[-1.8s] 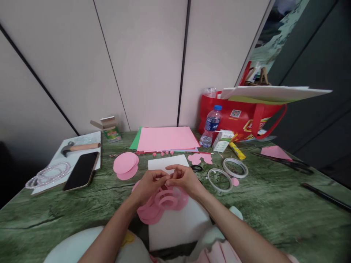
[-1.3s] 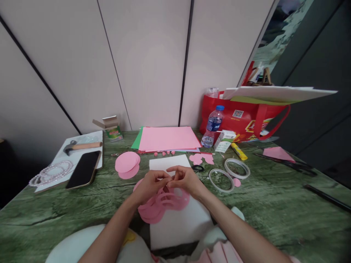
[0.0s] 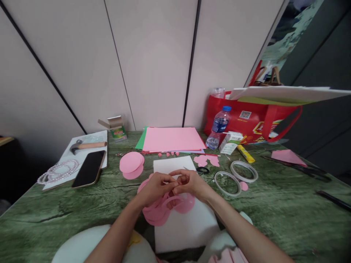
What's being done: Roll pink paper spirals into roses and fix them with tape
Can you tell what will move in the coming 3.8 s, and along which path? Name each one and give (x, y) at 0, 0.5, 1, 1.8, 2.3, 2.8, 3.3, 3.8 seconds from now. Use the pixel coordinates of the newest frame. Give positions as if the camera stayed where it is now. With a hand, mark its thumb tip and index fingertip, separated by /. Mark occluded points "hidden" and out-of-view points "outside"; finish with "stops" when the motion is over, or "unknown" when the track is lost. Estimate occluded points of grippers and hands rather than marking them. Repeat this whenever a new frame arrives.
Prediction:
pink paper spiral strip: (172, 199) (172, 201) (171, 205) (171, 194) (172, 187) (173, 185) (169, 185) (167, 186)
left hand: (180, 186)/(179, 193) (180, 187)/(180, 194) (182, 192)/(180, 200) (177, 180)/(175, 188) (176, 178)/(177, 182) (175, 174)/(177, 181) (174, 174)/(174, 179) (174, 174)/(173, 179)
right hand: (174, 194)/(170, 176) (174, 195)/(169, 178) (173, 205)/(166, 182) (176, 183)/(171, 177) (178, 176)/(172, 175) (180, 170)/(180, 172) (183, 168)/(186, 165) (182, 169)/(183, 169)

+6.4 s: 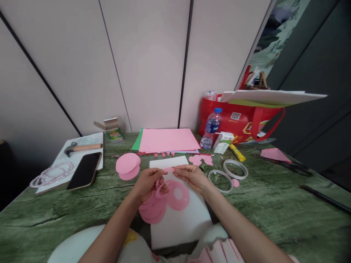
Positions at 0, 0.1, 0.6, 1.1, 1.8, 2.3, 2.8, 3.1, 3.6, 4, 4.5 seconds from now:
left hand: (167, 171)/(168, 174) (167, 171)/(168, 174) (168, 173)/(165, 182) (168, 172)/(166, 178) (169, 174)/(166, 181) (169, 174)/(167, 182) (169, 173)/(167, 178) (169, 174)/(168, 179) (170, 174)/(168, 181) (168, 172)/(167, 179) (169, 173)/(167, 178)

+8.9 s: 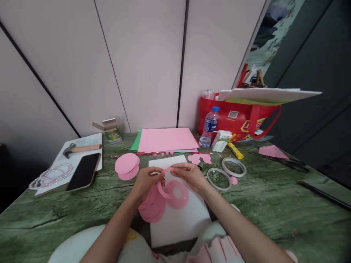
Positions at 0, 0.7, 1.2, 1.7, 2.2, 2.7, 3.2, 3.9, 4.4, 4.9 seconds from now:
pink paper spiral strip: (161, 186) (163, 185) (164, 185) (166, 183) (168, 182) (167, 180) (167, 180) (167, 180) (166, 179) (165, 173)
left hand: (167, 173)/(166, 173) (166, 173)/(166, 174) (167, 175)/(167, 175) (167, 174)/(167, 174) (168, 175)/(168, 174) (167, 175)/(167, 172) (166, 173)/(167, 174) (168, 178)/(167, 171) (163, 178)/(166, 171) (165, 171)/(165, 165)

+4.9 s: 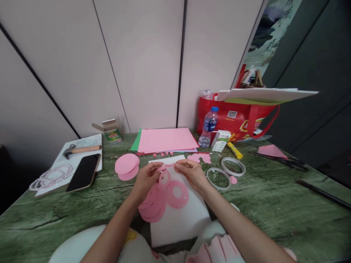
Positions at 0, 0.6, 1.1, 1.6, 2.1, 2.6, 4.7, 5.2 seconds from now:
left hand: (164, 171)/(165, 165) (164, 169)/(163, 165) (165, 169)/(164, 166) (167, 172)/(167, 169) (166, 170)/(166, 174) (166, 171)/(167, 174) unknown

